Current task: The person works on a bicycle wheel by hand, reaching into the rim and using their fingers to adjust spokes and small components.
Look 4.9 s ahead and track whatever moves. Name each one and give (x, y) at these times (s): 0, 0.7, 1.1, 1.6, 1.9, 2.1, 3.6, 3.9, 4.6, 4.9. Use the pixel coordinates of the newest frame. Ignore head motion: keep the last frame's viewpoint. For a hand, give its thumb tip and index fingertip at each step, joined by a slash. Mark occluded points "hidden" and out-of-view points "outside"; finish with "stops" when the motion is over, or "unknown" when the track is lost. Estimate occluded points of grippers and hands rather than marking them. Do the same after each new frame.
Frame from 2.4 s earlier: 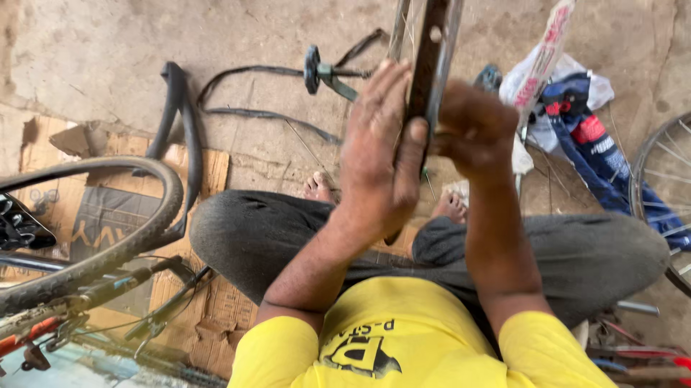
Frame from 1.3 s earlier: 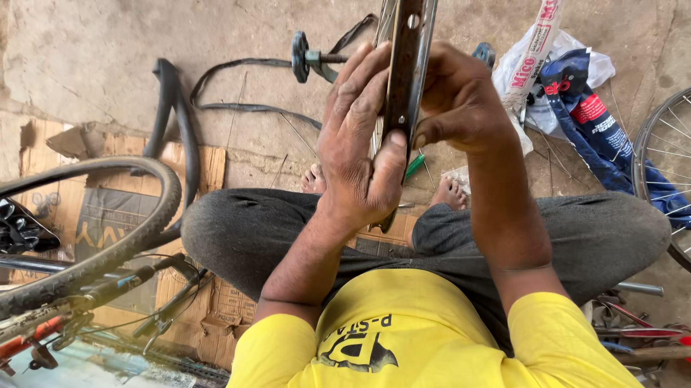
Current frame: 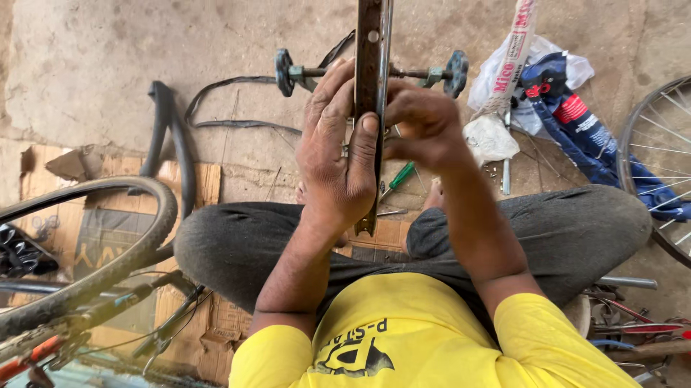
bicycle wheel with rusty metal rim: (370, 86) (364, 83) (369, 87) (371, 93) (373, 93) (367, 85) (373, 95) (382, 93) (368, 77) (361, 73)
left hand: (366, 114)/(356, 73) (355, 118)/(347, 77) (368, 116)/(358, 76) (361, 119)/(351, 67) (365, 117)/(352, 66) (366, 101)/(355, 63) (370, 142)/(364, 113) (359, 117)/(368, 90) (362, 93)/(348, 50) (360, 95)/(345, 52)
right hand: (374, 139)/(370, 123) (345, 110)/(357, 95) (387, 138)/(365, 113) (365, 100)/(379, 93) (376, 100)/(381, 86) (378, 99)/(373, 84) (405, 15)/(400, 29) (426, 32)/(420, 40) (377, 93)/(361, 73) (375, 97)/(359, 80)

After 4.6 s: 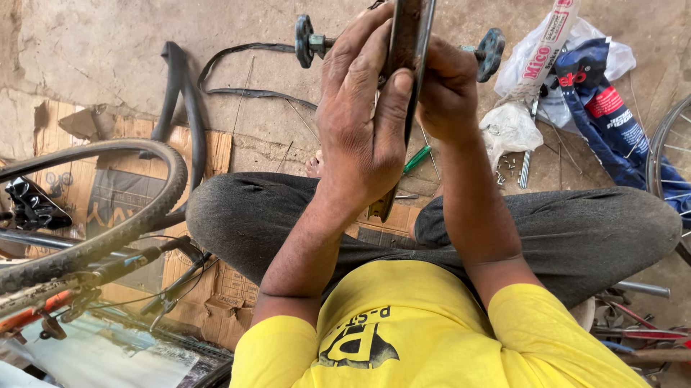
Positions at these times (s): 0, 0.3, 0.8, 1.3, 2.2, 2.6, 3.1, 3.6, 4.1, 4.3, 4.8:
bicycle wheel with rusty metal rim: (406, 59) (399, 55) (409, 51) (416, 37) (419, 37) (417, 42) (420, 38) (411, 42) (410, 45) (413, 42) (413, 49)
left hand: (398, 78)/(387, 27) (395, 79)/(385, 29) (399, 92)/(386, 44) (407, 91)/(394, 41) (408, 93)/(398, 46) (408, 95)/(396, 49) (409, 98)/(397, 53) (402, 92)/(390, 47) (403, 95)/(393, 46) (404, 96)/(392, 48) (401, 104)/(394, 50)
right hand: (410, 78)/(395, 53) (408, 82)/(393, 62) (378, 103)/(372, 78) (413, 111)/(402, 85) (425, 121)/(416, 94) (397, 120)/(387, 92) (396, 100)/(416, 90) (405, 107)/(404, 66) (415, 132)/(404, 107) (403, 97)/(414, 87) (428, 122)/(394, 85)

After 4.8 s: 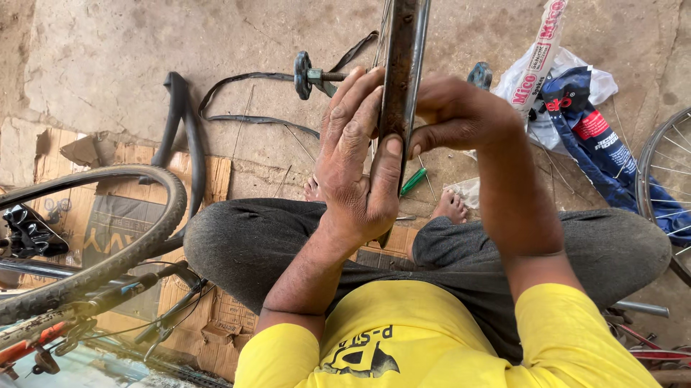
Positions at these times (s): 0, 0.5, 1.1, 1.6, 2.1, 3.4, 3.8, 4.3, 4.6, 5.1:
bicycle wheel with rusty metal rim: (399, 86) (404, 84) (389, 95) (396, 95) (399, 97) (396, 95) (403, 97) (403, 103) (399, 101) (404, 100)
small metal spoke wrench: hidden hidden hidden hidden (420, 121) (378, 86) (386, 76) (449, 68) (421, 120) hidden
left hand: (390, 135)/(382, 88) (389, 135)/(375, 90) (384, 140)/(359, 88) (385, 140)/(370, 97) (398, 138)/(369, 97) (400, 138)/(364, 89) (401, 137)/(372, 92) (385, 132)/(371, 88) (388, 133)/(387, 99) (394, 134)/(388, 97)
right hand: (418, 149)/(385, 115) (381, 119)/(379, 104) (396, 86)/(408, 65) (402, 110)/(406, 103) (385, 115)/(410, 111) (400, 100)/(405, 79) (413, 75)/(410, 63) (446, 58)/(439, 56) (403, 120)/(398, 109) (419, 155)/(413, 138)

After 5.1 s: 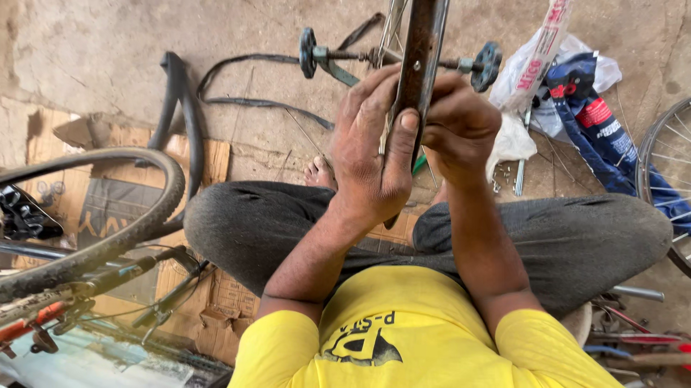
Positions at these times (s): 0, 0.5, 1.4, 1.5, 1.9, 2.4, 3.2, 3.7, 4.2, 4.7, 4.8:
bicycle wheel with rusty metal rim: (416, 80) (415, 79) (408, 76) (406, 78) (415, 73) (408, 66) (414, 66) (414, 77) (411, 78) (410, 68) (411, 68)
left hand: (404, 115)/(399, 78) (407, 112)/(401, 79) (405, 119)/(385, 70) (405, 118)/(384, 70) (406, 123)/(392, 79) (404, 124)/(395, 86) (401, 128)/(395, 84) (394, 145)/(394, 87) (399, 129)/(398, 89) stops
right hand: (428, 138)/(422, 121) (433, 146)/(429, 122) (378, 109)/(389, 85) (375, 116)/(383, 89) (402, 128)/(410, 109) (412, 133)/(416, 118) (409, 128)/(415, 110) (378, 126)/(391, 96) (388, 119)/(413, 123) (396, 132)/(402, 111) (383, 128)/(395, 107)

